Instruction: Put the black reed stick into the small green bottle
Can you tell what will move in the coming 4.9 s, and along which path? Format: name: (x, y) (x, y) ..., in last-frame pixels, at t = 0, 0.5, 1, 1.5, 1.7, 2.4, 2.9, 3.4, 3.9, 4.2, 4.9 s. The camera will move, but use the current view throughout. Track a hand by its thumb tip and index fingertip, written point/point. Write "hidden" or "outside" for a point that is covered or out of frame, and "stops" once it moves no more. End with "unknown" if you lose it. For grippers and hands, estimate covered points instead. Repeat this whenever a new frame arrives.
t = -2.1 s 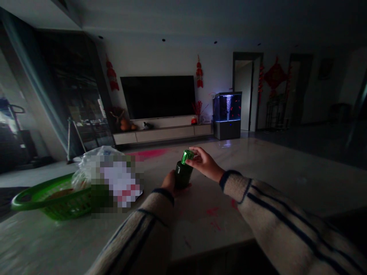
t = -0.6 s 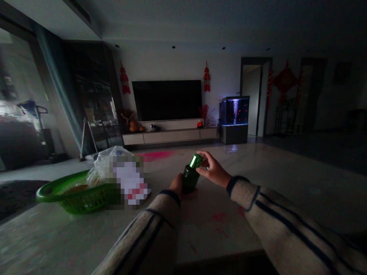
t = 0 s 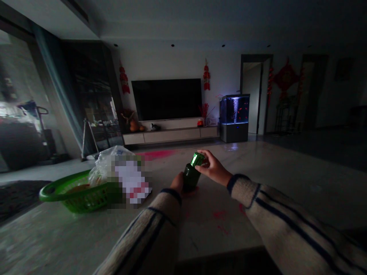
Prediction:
shiny green bottle cap: (197, 160) (198, 160) (197, 160) (199, 159) (199, 158) (209, 159) (222, 168) (226, 171) (223, 169) (228, 166) (232, 171)
right hand: (196, 168)/(198, 153) (195, 169)/(198, 154) (199, 166)/(198, 153) (196, 165)/(198, 153) (196, 163)/(199, 151) (205, 164)/(207, 155) (219, 174)/(220, 165) (223, 178)/(222, 166) (220, 174)/(218, 166) (224, 168)/(222, 164) (228, 170)/(230, 163)

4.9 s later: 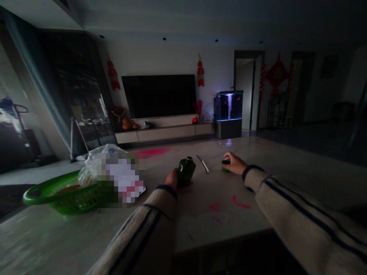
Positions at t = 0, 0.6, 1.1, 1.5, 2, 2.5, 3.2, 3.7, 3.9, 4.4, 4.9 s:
small green bottle: (186, 172) (187, 172) (184, 161) (186, 164) (187, 168) stops
short white stick: (205, 166) hidden hidden hidden hidden hidden hidden (202, 165) (202, 161) (199, 146) (191, 150)
left hand: (179, 169)/(186, 172) (180, 168)/(187, 171) (173, 164)/(179, 164) (167, 161)/(177, 160) (172, 160)/(183, 163) (171, 159)/(183, 163) (175, 161)/(181, 166) stops
right hand: (223, 166)/(224, 159) (185, 175)/(187, 161) (180, 160)/(185, 150) (181, 163)/(185, 154) (185, 174)/(188, 161) (187, 179)/(189, 167) (199, 168)/(199, 166) (206, 170)/(204, 169) (205, 162)/(203, 158) (207, 139)/(206, 137) (195, 141)/(194, 140)

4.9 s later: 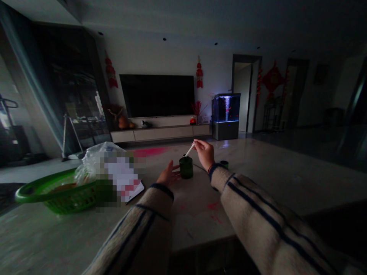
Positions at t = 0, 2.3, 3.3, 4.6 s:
black reed stick: (200, 168) (197, 167) (201, 148) (195, 148)
left hand: (171, 161)/(180, 167) (173, 161)/(180, 166) (182, 161)/(182, 165) (182, 162)/(181, 163)
right hand: (194, 142)/(193, 140) (202, 165)/(199, 167) (192, 156)/(191, 156) (211, 136)/(212, 137)

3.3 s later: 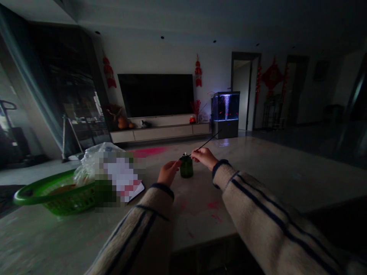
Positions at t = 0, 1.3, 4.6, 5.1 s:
small green bottle: (186, 167) (186, 167) hidden (187, 153)
black reed stick: (201, 147) (195, 147) hidden (192, 136)
left hand: (182, 160)/(182, 164) (181, 161)/(181, 162) (181, 181)/(176, 175) (181, 180)/(176, 176)
right hand: (192, 155)/(191, 156) (210, 135)/(211, 136) unknown

